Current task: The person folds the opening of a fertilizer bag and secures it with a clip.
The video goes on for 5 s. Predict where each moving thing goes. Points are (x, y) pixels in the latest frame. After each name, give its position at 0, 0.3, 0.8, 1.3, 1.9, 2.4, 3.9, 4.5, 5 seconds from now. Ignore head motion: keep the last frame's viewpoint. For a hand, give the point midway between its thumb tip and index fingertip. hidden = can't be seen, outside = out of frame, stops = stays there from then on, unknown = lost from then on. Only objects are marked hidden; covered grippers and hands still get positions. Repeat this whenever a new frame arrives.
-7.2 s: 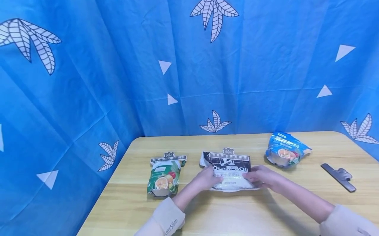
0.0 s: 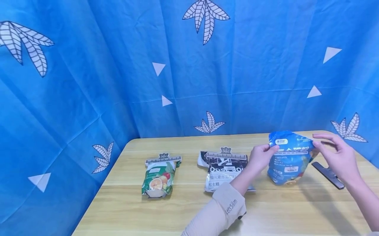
blue fertilizer bag: (290, 160) (287, 161) (288, 166) (287, 167) (288, 169) (291, 168) stops
left hand: (277, 147) (273, 144) (283, 149) (285, 155) (281, 154) (284, 156) (288, 158) stops

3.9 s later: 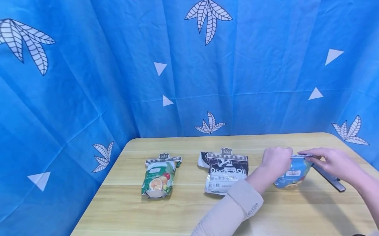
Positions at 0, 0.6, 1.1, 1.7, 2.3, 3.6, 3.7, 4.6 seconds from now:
left hand: (289, 160) (290, 160) (291, 160) (292, 156) (285, 151) (284, 156) (285, 155) (291, 161)
right hand: (304, 157) (302, 156) (303, 158) (304, 153) (314, 152) unknown

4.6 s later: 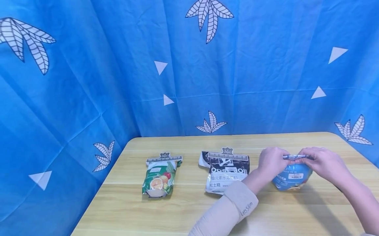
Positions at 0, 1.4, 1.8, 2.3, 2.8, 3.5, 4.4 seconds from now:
left hand: (293, 161) (290, 153) (290, 155) (294, 159) (295, 162) stops
right hand: (299, 160) (308, 154) (315, 153) (304, 159) (303, 163) (304, 161) (301, 164)

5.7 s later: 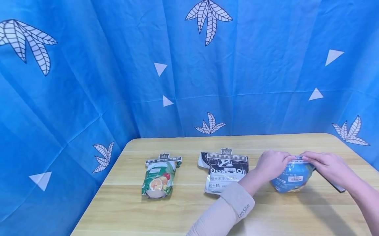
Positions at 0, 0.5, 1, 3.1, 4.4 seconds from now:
black bag clip: (330, 180) (330, 180) (330, 180) (331, 159) (316, 141)
left hand: (294, 157) (290, 157) (286, 158) stops
right hand: (301, 158) (311, 157) (320, 157) (335, 156) (326, 136)

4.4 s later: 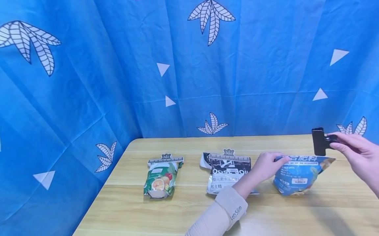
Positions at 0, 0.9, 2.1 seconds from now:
black bag clip: (320, 142) (310, 150) (297, 159)
right hand: (330, 137) (317, 147) (298, 159)

